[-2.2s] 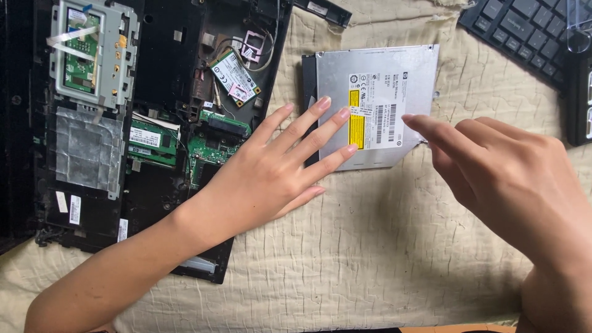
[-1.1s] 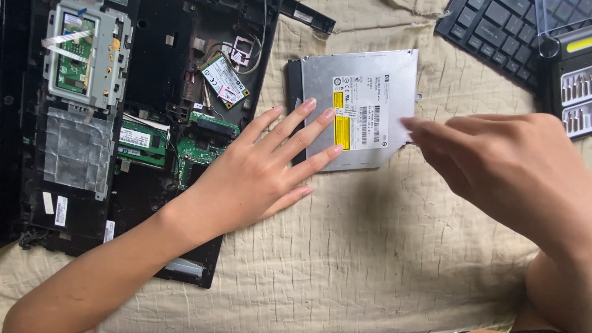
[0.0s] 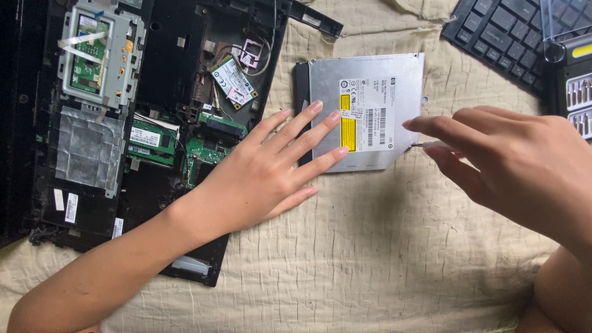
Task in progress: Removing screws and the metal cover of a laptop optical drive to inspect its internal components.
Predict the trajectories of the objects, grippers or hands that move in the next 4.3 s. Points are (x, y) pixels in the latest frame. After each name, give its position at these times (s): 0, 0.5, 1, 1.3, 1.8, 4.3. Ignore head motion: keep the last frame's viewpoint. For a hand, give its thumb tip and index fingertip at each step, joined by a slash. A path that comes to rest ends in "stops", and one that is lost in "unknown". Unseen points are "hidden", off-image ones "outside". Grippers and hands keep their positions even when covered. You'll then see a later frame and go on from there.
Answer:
white precision screwdriver: (438, 146) (424, 145) (446, 144) hidden hidden hidden
right hand: (440, 145)/(415, 121) (432, 132)/(430, 122) (434, 142)/(432, 126) (429, 145)/(433, 131) (431, 142)/(423, 117) (435, 133)/(429, 113)

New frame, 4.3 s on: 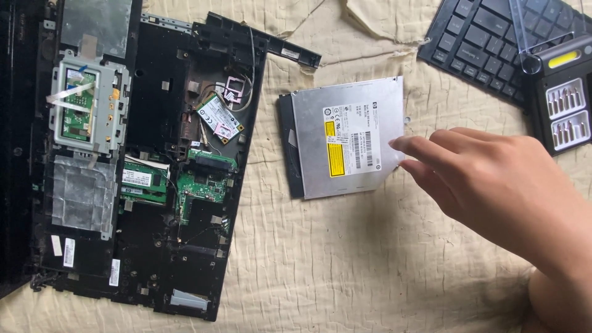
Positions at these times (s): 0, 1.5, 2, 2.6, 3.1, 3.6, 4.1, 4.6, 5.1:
silver laptop optical drive: (343, 138) (343, 138) (343, 138) (343, 138) (358, 133) (351, 124) stops
white precision screwdriver: hidden hidden hidden hidden (438, 176) (451, 173) (455, 169) (519, 121) (479, 110)
right hand: (413, 159)/(407, 140) (408, 157)/(402, 130) (406, 157)/(399, 131) (400, 155)/(395, 131) (418, 166)/(424, 163) (432, 164)/(421, 141) (430, 155)/(423, 126) (492, 115)/(510, 105) (474, 113)/(471, 83)

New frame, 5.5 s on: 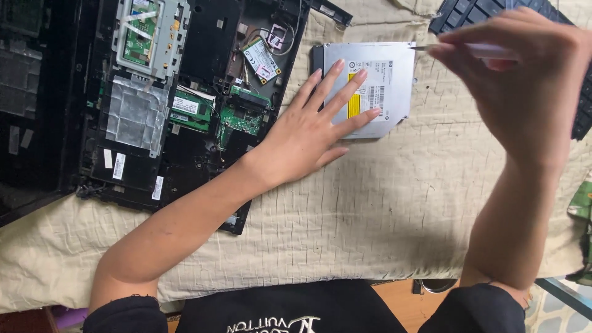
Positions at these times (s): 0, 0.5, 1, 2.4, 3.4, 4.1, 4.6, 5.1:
white precision screwdriver: (472, 50) (361, 20) (357, 35) hidden hidden (322, 11) hidden hidden
right hand: (428, 48)/(443, 39) (339, 28)/(344, 22) (341, 38)/(353, 39) (331, 19)/outside (336, 28)/outside (328, 17)/(329, 21) (337, 30)/outside (339, 33)/(316, 0)

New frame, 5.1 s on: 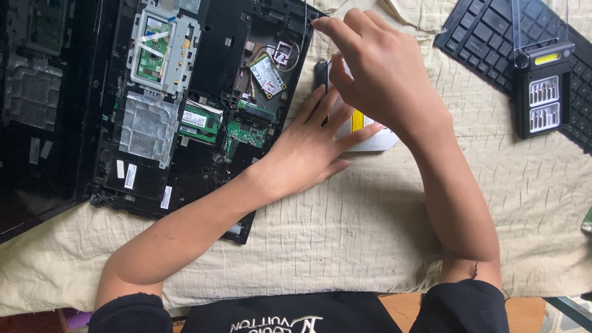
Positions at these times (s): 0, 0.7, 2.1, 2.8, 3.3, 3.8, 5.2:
white precision screwdriver: hidden hidden hidden hidden (364, 41) (358, 27) (330, 58)
right hand: (344, 51)/(321, 21) (341, 46)/(321, 16) (339, 51)/(318, 21) (337, 43)/(323, 26) (350, 53)/(343, 10) (351, 41)/(354, 40) (345, 58)/(348, 54)

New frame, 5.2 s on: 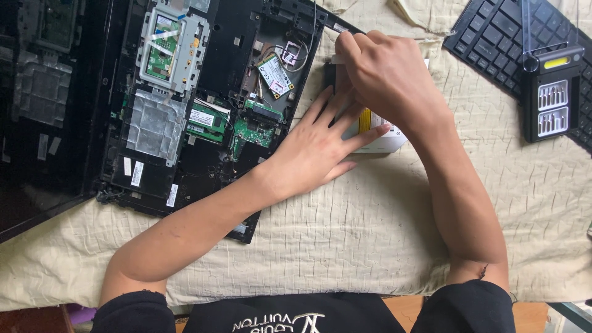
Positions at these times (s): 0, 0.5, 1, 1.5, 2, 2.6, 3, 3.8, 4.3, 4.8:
white precision screwdriver: (338, 59) (337, 61) (334, 61) (335, 61) (335, 62) (333, 63) (333, 62) (330, 65) (331, 67) (331, 70)
right hand: (353, 59)/(356, 55) (351, 61)/(353, 52) (347, 62)/(352, 55) (348, 57)/(354, 53) (349, 57)/(356, 56) (350, 55)/(356, 55) (348, 55)/(354, 56) (345, 55)/(352, 54) (340, 66)/(347, 56) (337, 84)/(347, 57)

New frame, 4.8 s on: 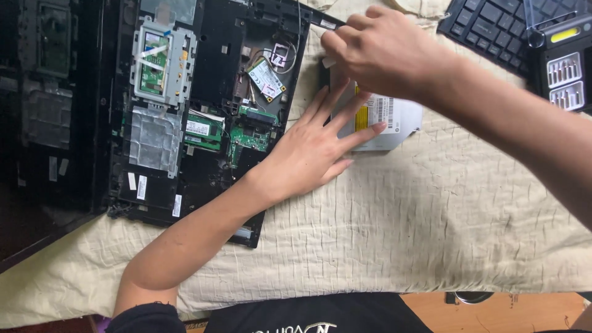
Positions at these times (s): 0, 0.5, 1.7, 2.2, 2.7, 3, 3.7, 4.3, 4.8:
silver laptop optical drive: (371, 105) (372, 106) (370, 108) (368, 109) (368, 108) (369, 112) (362, 114) (363, 119) (365, 121)
white precision screwdriver: (328, 62) (326, 63) (324, 63) (327, 71) (325, 76) (353, 32) (345, 44) (339, 54) (345, 55)
left hand: (350, 161)/(385, 124) (347, 164)/(379, 127) (347, 164)/(376, 130) (349, 164)/(380, 129) (348, 165)/(379, 130) (349, 170)/(380, 129) (352, 183)/(372, 131) (351, 185)/(374, 137) (352, 188)/(376, 139)
right hand: (336, 76)/(343, 47) (343, 55)/(347, 51) (346, 60)/(347, 52) (334, 76)/(337, 50) (331, 81)/(333, 49) (350, 41)/(361, 47) outside/(423, 7) (335, 60)/(342, 59) (352, 59)/(354, 51)

